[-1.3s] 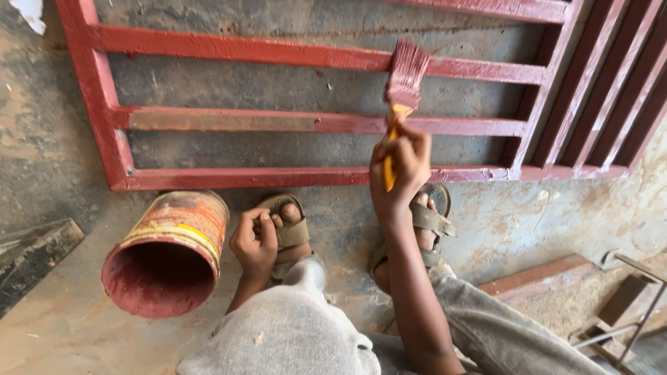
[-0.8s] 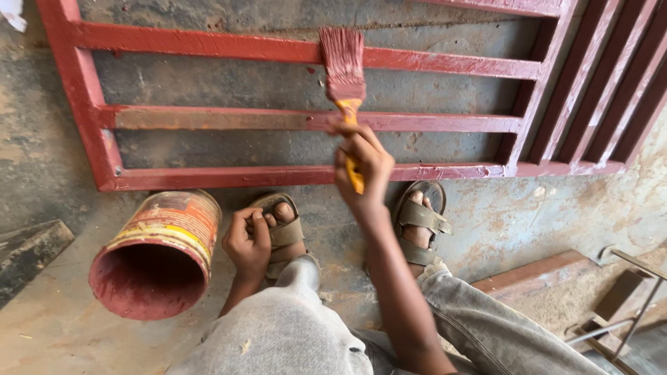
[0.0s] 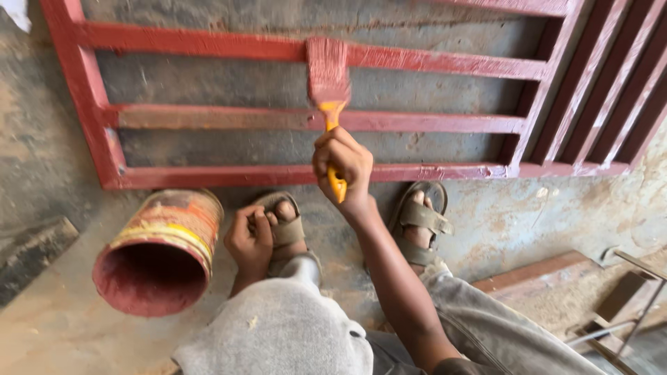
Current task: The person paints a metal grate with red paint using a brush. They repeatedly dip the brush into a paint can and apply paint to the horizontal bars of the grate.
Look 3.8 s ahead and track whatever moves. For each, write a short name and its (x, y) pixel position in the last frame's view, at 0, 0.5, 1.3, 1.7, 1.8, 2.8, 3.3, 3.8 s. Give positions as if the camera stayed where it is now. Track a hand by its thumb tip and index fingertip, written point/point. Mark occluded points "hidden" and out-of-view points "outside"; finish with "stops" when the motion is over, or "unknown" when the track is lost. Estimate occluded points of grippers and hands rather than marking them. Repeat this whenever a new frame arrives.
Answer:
paintbrush with yellow handle: (331, 112) (374, 114) (411, 110) (467, 103) (458, 120) (519, 123) (457, 116) (398, 133)
left hand: (261, 208)/(261, 209) (258, 209)/(260, 209) (251, 212)/(253, 211) (246, 215)/(249, 213) (244, 216)/(246, 214) (242, 217)/(245, 216) (249, 215)/(251, 214) (255, 213)/(257, 212)
right hand: (325, 167)/(330, 171) (362, 161)/(365, 166) (395, 149)/(396, 154) (446, 128)/(447, 135) (451, 141)/(450, 149) (506, 147)/(501, 163) (456, 157)/(465, 163) (398, 174)/(406, 179)

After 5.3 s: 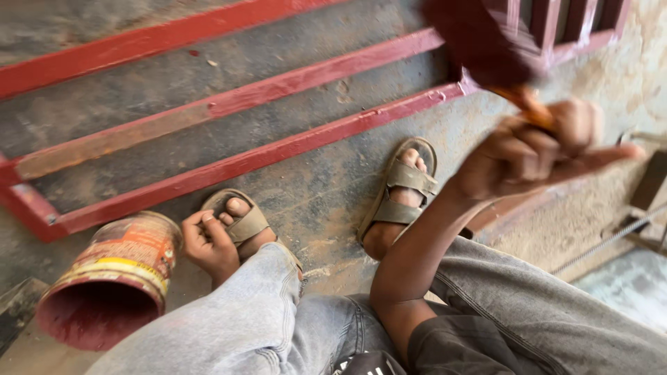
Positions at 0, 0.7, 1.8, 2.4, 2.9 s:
paintbrush with yellow handle: (513, 87) (173, 113) (170, 258) (174, 256) (175, 189)
orange and yellow paint can: (110, 281) (125, 265) (106, 295) (116, 293) (88, 281)
left hand: (209, 213)/(213, 212) (206, 236)/(165, 249) (196, 230)/(138, 263) (191, 243)/(124, 278) (169, 243)/(112, 247)
right hand: (628, 167)/(577, 166) (195, 111)/(233, 127) (188, 271)/(173, 256) (189, 258)/(182, 252) (183, 150)/(185, 160)

